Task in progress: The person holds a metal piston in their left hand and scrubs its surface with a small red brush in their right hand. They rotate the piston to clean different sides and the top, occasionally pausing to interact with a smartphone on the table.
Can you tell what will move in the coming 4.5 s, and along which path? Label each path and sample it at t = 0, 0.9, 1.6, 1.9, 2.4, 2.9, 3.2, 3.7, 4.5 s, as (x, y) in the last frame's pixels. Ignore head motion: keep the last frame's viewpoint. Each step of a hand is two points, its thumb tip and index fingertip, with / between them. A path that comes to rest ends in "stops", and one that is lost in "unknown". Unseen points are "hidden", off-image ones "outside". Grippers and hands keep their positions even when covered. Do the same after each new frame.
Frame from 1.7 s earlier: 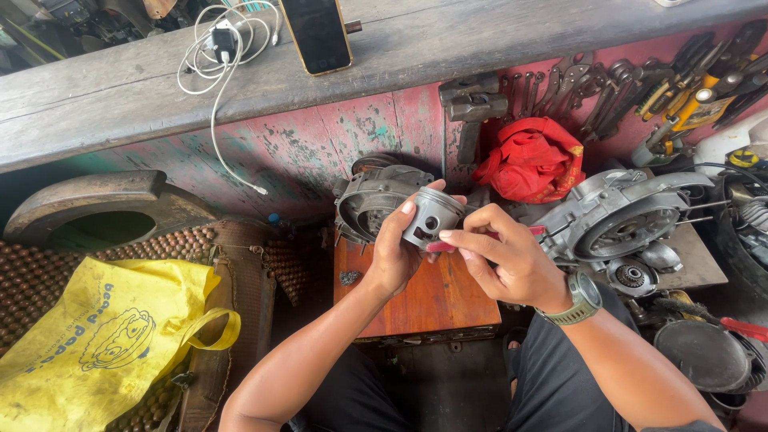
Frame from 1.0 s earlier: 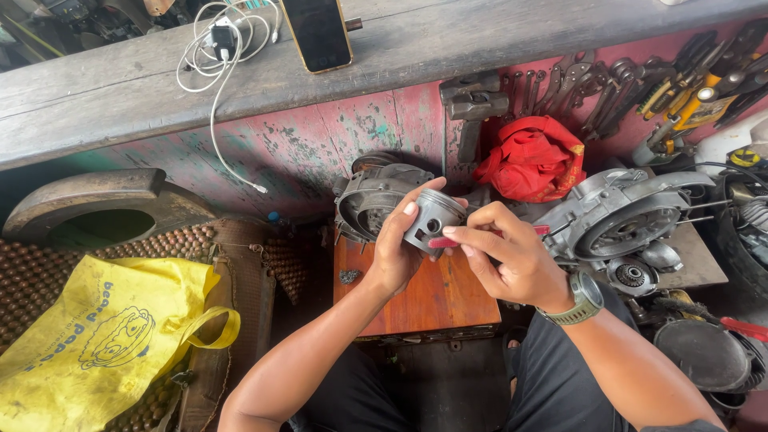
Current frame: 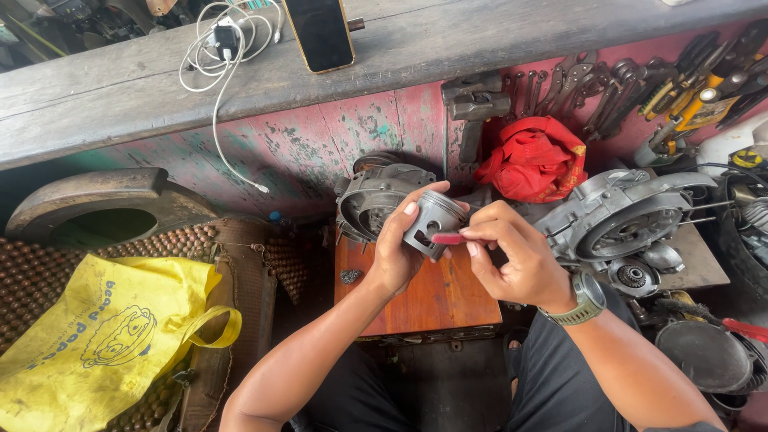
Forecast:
silver metal piston: (434, 224) (427, 223) (421, 221) stops
small red brush: (466, 239) (462, 228) (457, 223) (451, 230) (453, 233) (452, 237) (449, 243) (459, 228) (460, 228)
left hand: (414, 209)/(446, 182) (406, 208)/(438, 181) (400, 207)/(432, 176) (399, 209)/(430, 176) (397, 209)/(429, 175) stops

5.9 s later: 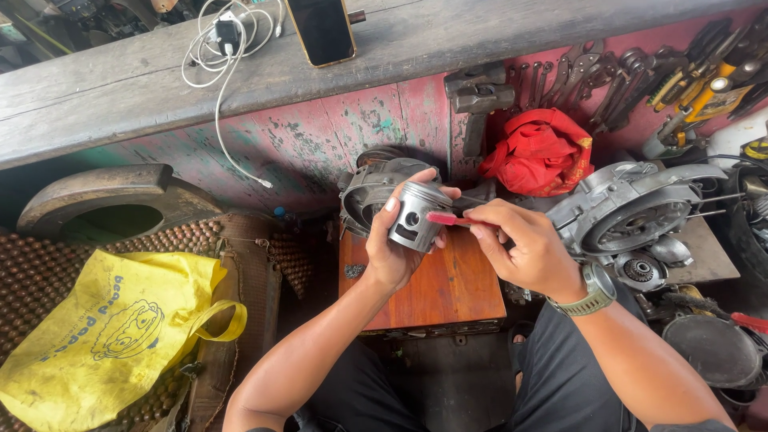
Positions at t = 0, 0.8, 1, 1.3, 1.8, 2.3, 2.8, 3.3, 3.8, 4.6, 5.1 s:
small red brush: (462, 222) (460, 226) (465, 217) (459, 224) (462, 223) (455, 233) (463, 221) (452, 235) (450, 236) (454, 231) (463, 222)
left hand: (393, 205)/(431, 170) (395, 208)/(421, 173) (391, 205)/(423, 170) (388, 205)/(427, 171) (381, 199)/(434, 172) stops

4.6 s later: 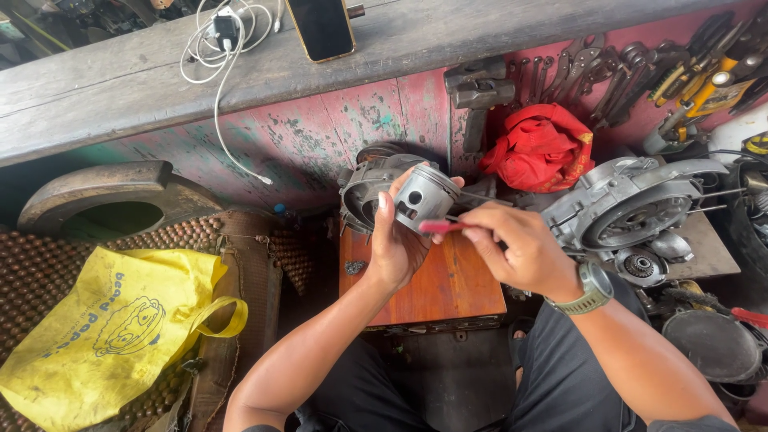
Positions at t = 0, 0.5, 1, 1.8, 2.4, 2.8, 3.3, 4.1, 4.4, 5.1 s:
small red brush: (455, 226) (463, 217) (451, 231) (457, 224) (454, 230) (450, 236) (460, 222) (459, 223) (453, 229) (447, 241)
right hand: (470, 226)/(460, 218) (475, 222)/(466, 214) (470, 227)/(459, 221) (471, 225)/(462, 217) (469, 230)/(460, 222) (467, 230)/(457, 224) (474, 225)/(465, 216) (472, 226)/(463, 220) (469, 229)/(460, 222) (462, 237)/(452, 232)

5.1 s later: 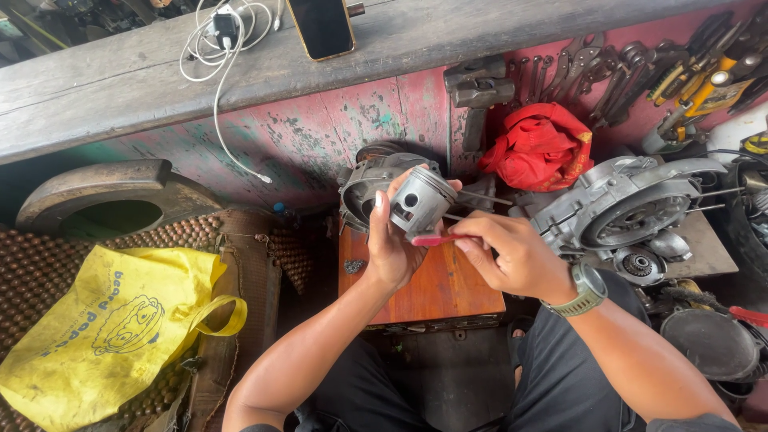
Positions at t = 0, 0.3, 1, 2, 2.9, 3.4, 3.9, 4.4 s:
small red brush: (448, 239) (458, 221) (463, 218) (449, 235) (456, 225) (466, 216) (452, 232) (460, 221)
right hand: (462, 235)/(452, 230) (470, 226)/(462, 218) (474, 222)/(465, 215) (463, 233)/(454, 227) (470, 227)/(462, 220) (476, 222)/(467, 214) (468, 231)/(459, 225) (472, 224)/(463, 217)

